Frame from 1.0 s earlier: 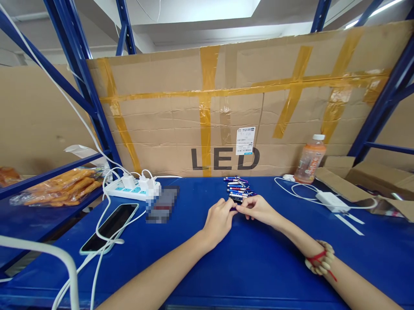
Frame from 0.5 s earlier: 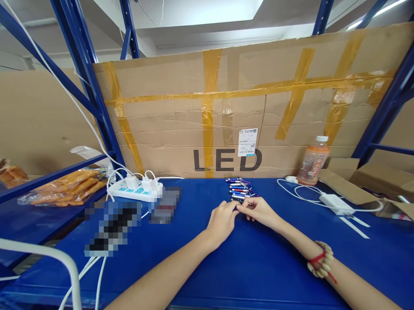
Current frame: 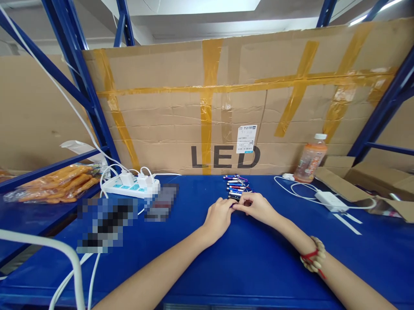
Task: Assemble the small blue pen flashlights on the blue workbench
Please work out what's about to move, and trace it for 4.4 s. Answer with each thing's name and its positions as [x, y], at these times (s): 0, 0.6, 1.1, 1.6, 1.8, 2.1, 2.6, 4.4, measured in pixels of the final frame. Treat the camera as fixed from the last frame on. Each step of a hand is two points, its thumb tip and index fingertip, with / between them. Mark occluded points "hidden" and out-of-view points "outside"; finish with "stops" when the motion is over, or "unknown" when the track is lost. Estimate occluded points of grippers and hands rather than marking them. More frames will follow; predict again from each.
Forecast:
left hand: [232, 206]/[238, 206] [233, 202]/[237, 205] [236, 204]/[240, 203] [235, 208]/[236, 214] [234, 207]/[237, 212] [236, 208]/[237, 209] [236, 208]/[239, 207] [232, 207]/[233, 203]
right hand: [231, 205]/[241, 210] [237, 205]/[237, 199] [241, 205]/[240, 204] [239, 208]/[242, 209] [237, 207]/[241, 210] [236, 204]/[241, 208] [235, 202]/[238, 203] [235, 202]/[241, 202]

